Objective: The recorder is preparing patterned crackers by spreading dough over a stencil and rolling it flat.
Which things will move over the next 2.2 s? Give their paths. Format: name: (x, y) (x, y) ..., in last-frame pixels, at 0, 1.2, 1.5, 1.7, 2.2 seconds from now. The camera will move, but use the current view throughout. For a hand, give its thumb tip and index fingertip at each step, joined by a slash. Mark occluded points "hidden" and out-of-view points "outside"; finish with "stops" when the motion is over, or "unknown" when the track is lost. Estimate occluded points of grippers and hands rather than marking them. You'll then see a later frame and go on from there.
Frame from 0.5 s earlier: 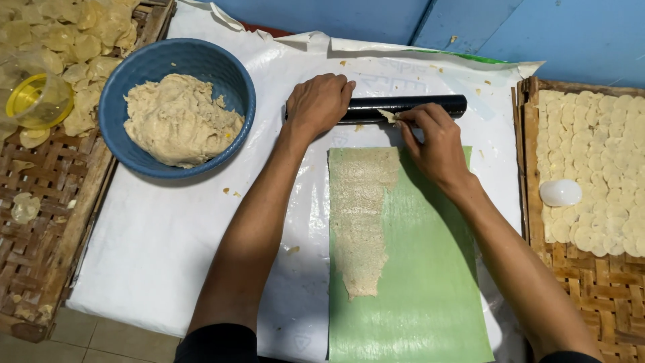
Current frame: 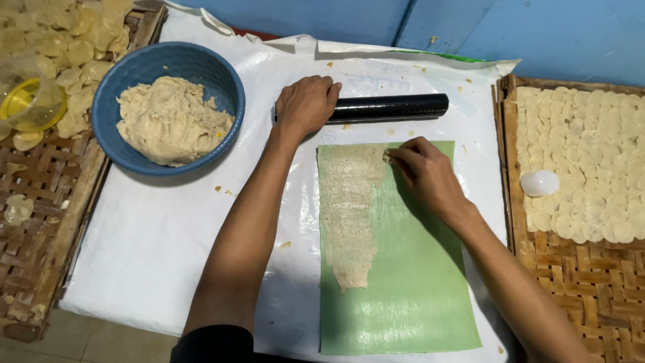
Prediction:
black rolling pin: (361, 109) (359, 125) (373, 138) (370, 147) (372, 195)
left hand: (334, 84)/(326, 100) (337, 139)/(338, 117) (351, 155)/(348, 126) (352, 161)/(352, 131) (354, 223)/(353, 195)
right hand: (393, 162)/(390, 155) (406, 178)/(398, 156) (423, 135)/(424, 118) (404, 118)/(412, 91) (416, 215)/(426, 183)

